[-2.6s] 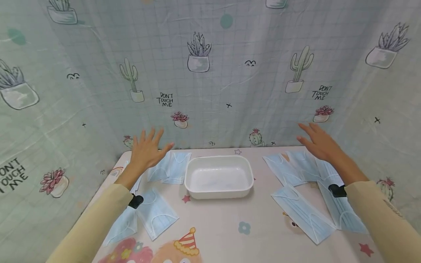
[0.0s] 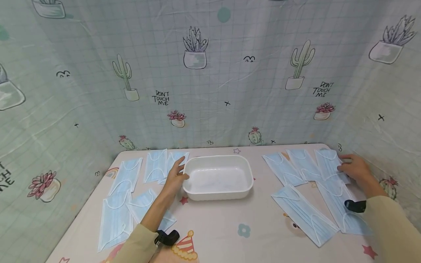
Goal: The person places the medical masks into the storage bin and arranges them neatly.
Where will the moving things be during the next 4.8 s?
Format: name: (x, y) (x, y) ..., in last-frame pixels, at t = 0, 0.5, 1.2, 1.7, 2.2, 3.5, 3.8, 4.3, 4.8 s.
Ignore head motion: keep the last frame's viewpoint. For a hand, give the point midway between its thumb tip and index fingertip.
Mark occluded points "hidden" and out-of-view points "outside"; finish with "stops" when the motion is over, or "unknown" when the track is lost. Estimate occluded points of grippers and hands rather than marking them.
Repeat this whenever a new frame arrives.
light blue medical mask: (332, 164) (330, 165) (329, 164) (331, 157) (320, 146) (287, 145) (282, 145) (273, 145) (267, 142)
right hand: (344, 165) (343, 163) (343, 161) (344, 155) (332, 142) (301, 139) (296, 139) (286, 139) (278, 137)

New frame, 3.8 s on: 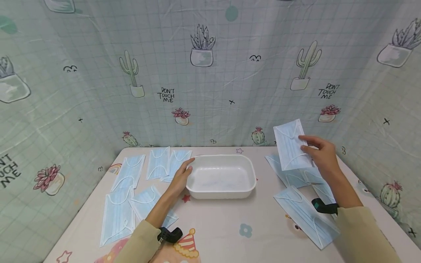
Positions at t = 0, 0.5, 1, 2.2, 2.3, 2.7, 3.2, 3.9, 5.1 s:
light blue medical mask: (293, 145) (284, 145) (276, 143) (253, 149) (252, 149) (243, 150) (237, 154) (229, 158) (222, 178)
right hand: (301, 140) (291, 140) (284, 138) (258, 143) (257, 143) (249, 143) (241, 147) (232, 150) (219, 170)

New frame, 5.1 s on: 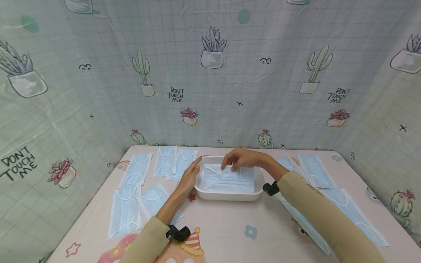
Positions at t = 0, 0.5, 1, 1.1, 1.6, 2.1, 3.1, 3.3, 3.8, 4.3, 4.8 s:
right hand: (225, 171) (225, 175) (225, 175) (225, 175) (226, 175) (227, 174) (225, 170) (225, 171) (224, 170) (226, 165) (242, 157)

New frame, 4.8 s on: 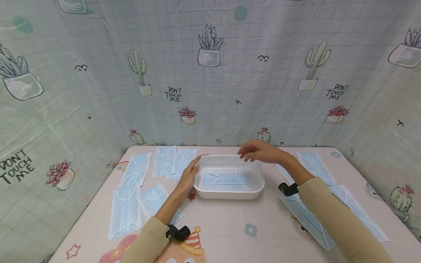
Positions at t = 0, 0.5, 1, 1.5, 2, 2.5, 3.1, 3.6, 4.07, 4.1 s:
right hand: (240, 156) (263, 149) (285, 147) (299, 148) (310, 152) (320, 158) (328, 168) stops

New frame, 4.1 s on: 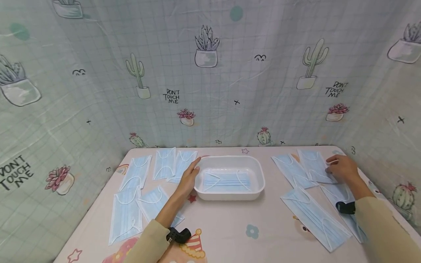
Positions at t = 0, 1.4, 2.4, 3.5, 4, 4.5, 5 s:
light blue medical mask: (316, 167) (318, 167) (317, 156) (304, 154) (293, 151) (279, 151) (262, 154)
right hand: (331, 167) (324, 161) (326, 154) (310, 146) (298, 141) (283, 141) (266, 144)

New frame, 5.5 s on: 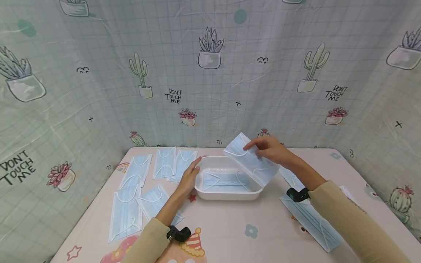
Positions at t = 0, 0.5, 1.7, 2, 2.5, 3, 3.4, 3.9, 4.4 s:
light blue medical mask: (251, 159) (243, 160) (228, 175) (228, 177) stops
right hand: (250, 151) (241, 153) (223, 170) (223, 173) (222, 174) (221, 175) (220, 174) stops

